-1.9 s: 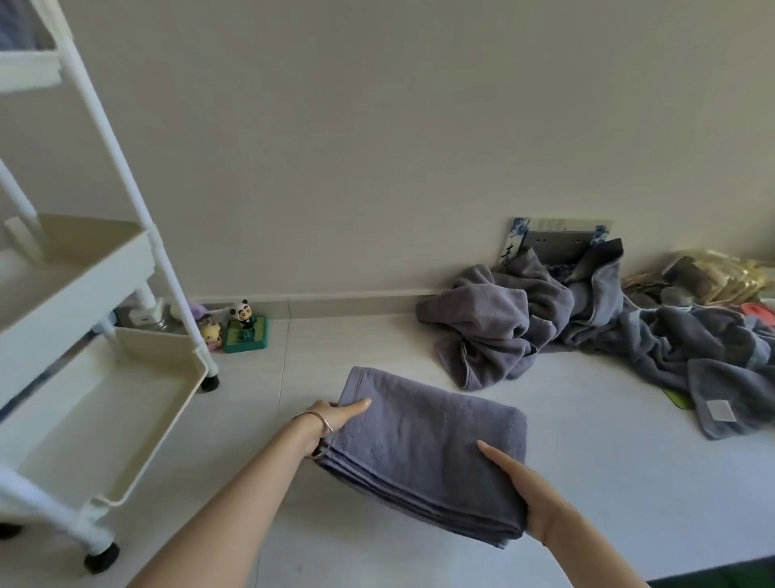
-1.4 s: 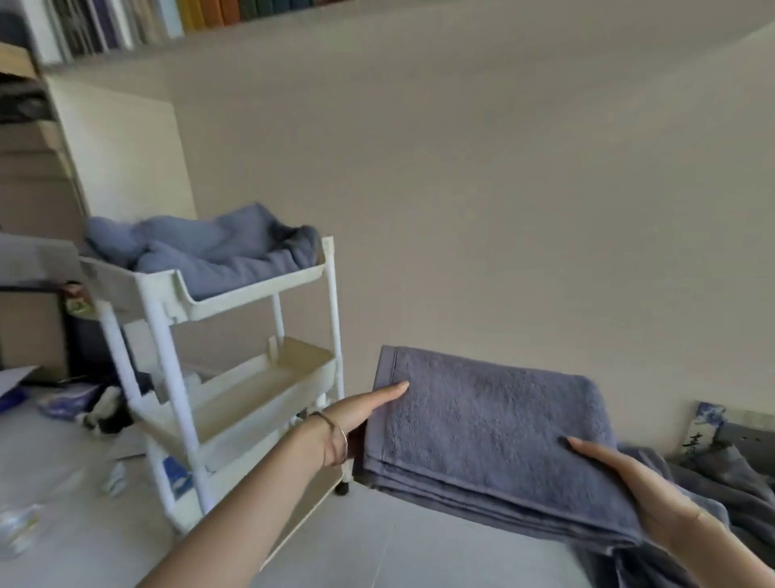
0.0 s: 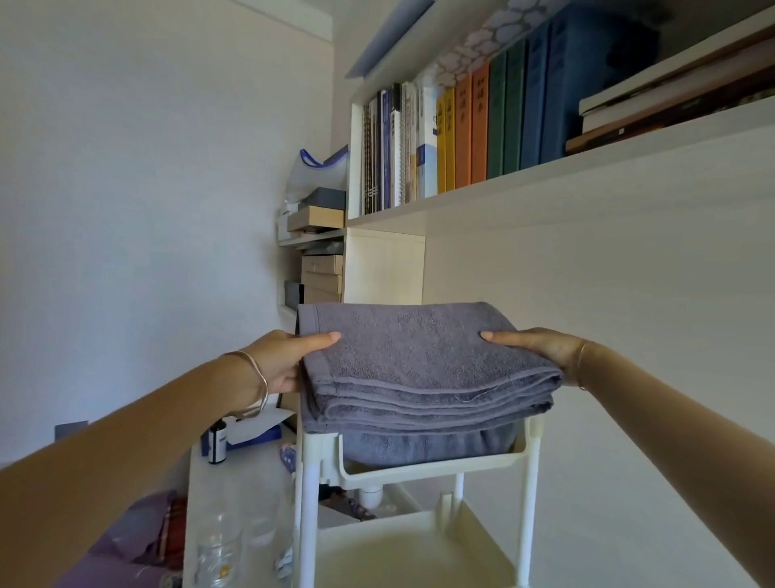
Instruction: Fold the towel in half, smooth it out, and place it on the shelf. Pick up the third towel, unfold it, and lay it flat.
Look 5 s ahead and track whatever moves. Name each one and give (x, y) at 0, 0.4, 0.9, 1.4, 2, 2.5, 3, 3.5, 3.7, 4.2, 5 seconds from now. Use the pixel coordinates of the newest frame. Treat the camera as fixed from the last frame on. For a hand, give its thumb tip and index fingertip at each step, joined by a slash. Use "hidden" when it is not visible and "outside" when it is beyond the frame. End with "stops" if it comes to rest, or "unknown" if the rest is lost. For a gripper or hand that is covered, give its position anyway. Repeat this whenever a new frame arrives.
folded gray-purple towel: (421, 364) (428, 373) (418, 388) (419, 390) (514, 460) stops
left hand: (342, 341)/(338, 351) (354, 317)/(327, 275) (383, 361)/(371, 381) (403, 354)/(390, 380) (664, 523)/(646, 472) unknown
right hand: (479, 344)/(482, 360) (484, 300)/(475, 305) (455, 348)/(453, 387) (482, 364)/(473, 356) outside unknown

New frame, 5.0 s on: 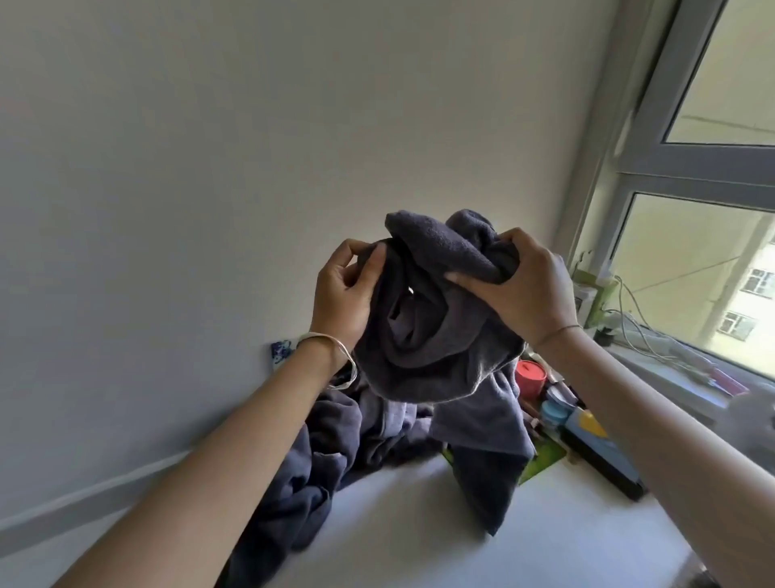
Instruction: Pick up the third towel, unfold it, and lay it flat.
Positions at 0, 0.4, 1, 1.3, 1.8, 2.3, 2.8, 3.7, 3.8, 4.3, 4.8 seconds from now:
gray-purple towel with white label: (442, 333) outside outside outside outside outside outside outside outside outside outside
left hand: (383, 249)/(380, 265) (31, 365)/(39, 387) outside outside outside outside (176, 538)/(144, 576) (448, 519)/(427, 524) (455, 505)/(444, 521) (379, 499)/(366, 500) (453, 506)/(420, 490)
right hand: (447, 273)/(488, 252) (126, 427)/(215, 381) outside outside outside/(238, 578) outside/(305, 587) (349, 509)/(381, 500) (540, 484)/(566, 492) (542, 474)/(558, 475) (456, 452)/(453, 440) (484, 453)/(494, 464)

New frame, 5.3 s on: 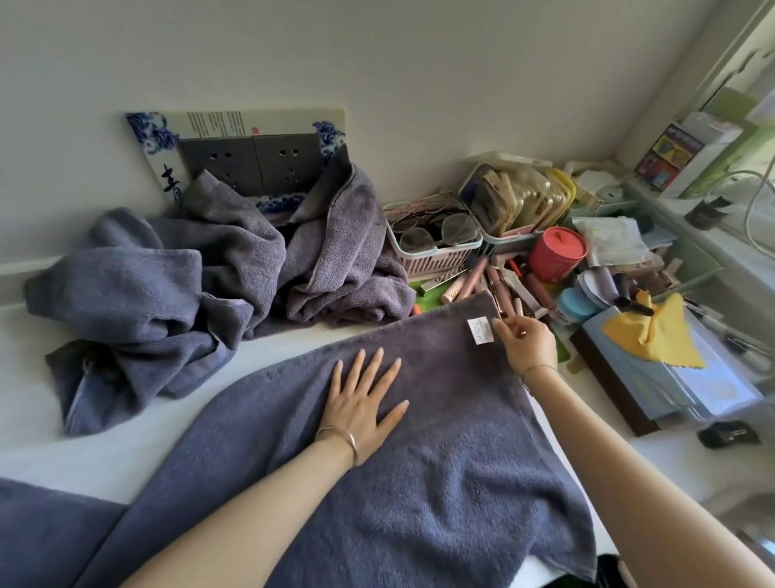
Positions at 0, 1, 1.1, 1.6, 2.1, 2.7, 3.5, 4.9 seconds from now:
gray-purple towel with white label: (303, 479) (295, 525) (288, 527) outside outside (84, 579) outside outside
left hand: (402, 395)/(391, 362) (443, 473)/(426, 418) (441, 486)/(426, 414) (234, 448)/(231, 404) (54, 514)/(48, 496) outside outside outside
right hand: (495, 320)/(497, 329) (573, 438)/(577, 455) (561, 435)/(574, 441) (322, 429)/(333, 407) (77, 517)/(115, 484) (5, 427)/(18, 405) outside outside

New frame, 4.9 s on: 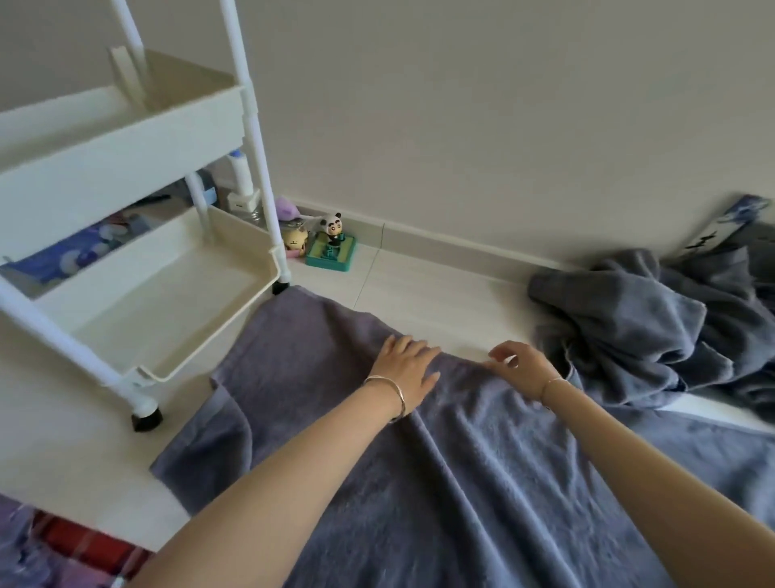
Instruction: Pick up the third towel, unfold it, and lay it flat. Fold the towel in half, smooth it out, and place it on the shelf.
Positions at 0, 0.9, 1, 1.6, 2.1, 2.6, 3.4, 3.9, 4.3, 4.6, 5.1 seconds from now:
gray-purple towel with white label: (466, 485) (515, 485) (441, 481) (441, 481) (736, 542) (758, 570) (700, 559) (730, 578) (697, 577) (540, 531) (488, 507)
left hand: (437, 365)/(437, 337) (584, 413)/(566, 387) (627, 433)/(604, 407) (748, 440)/(732, 405) outside outside outside outside (759, 560)/(693, 480) (530, 491)/(506, 447) (511, 519)/(485, 483)
right hand: (482, 363)/(488, 360) (647, 392)/(659, 375) (705, 420)/(721, 402) outside outside outside outside outside outside (681, 472)/(657, 413) (659, 509)/(652, 469)

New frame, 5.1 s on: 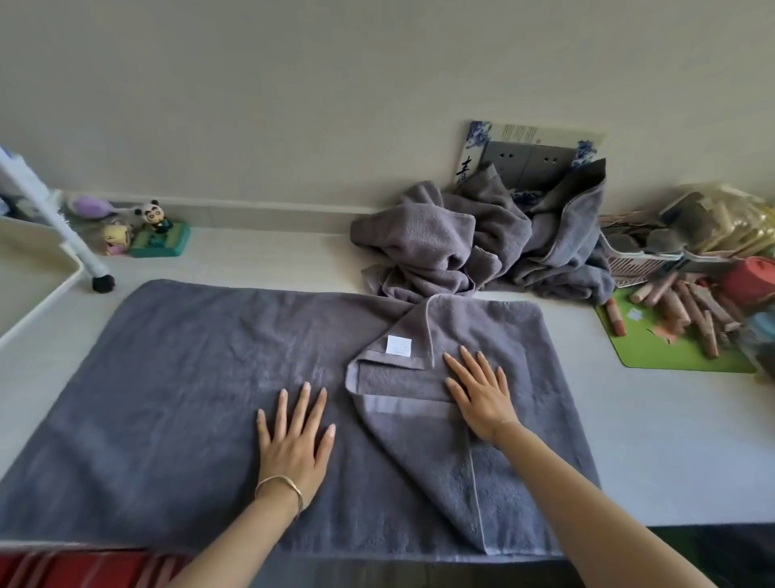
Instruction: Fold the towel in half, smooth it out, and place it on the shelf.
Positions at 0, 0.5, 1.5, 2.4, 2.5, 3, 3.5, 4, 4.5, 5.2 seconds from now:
gray-purple towel with white label: (315, 418) (366, 429) (410, 439) (217, 391) (235, 399) (256, 385) (252, 388) (254, 385) (262, 410) (255, 432)
left hand: (327, 419)/(317, 402) (406, 437)/(393, 404) (453, 444)/(442, 449) (111, 371)/(140, 376) (119, 399)/(132, 409) (112, 424)/(82, 440) (127, 389)/(114, 401) (121, 365)/(110, 374) (93, 430)/(68, 438) (36, 484)/(5, 511)
right hand: (449, 379)/(447, 352) (475, 440)/(476, 413) (477, 325)/(471, 325) (173, 197)/(200, 217) (186, 249)/(204, 257) (200, 274)/(208, 277) (196, 291)/(206, 289) (195, 287)/(208, 283) (141, 397)/(161, 378) (126, 457)/(143, 434)

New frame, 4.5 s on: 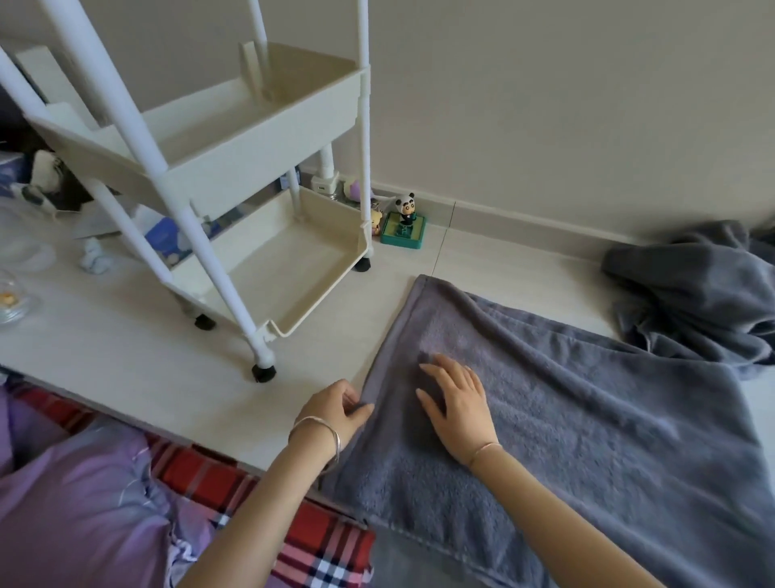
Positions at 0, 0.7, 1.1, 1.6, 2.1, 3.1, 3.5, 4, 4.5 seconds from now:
gray-purple towel with white label: (551, 443) (557, 469) (563, 461) (543, 460) (538, 446) (560, 449) (543, 450) (530, 444) (549, 463)
left hand: (372, 403)/(357, 406) (331, 439)/(316, 457) (448, 411)/(444, 377) (495, 365)/(479, 349) (580, 343)/(579, 337) (612, 352)/(601, 330) (625, 393)/(609, 357) (671, 526)/(646, 486) (709, 562)/(671, 485)
right hand: (422, 388)/(423, 370) (416, 445)/(416, 423) (457, 434)/(451, 400) (612, 380)/(610, 357) (649, 384)/(666, 380) (711, 375)/(708, 360) (714, 454)/(710, 419) outside outside

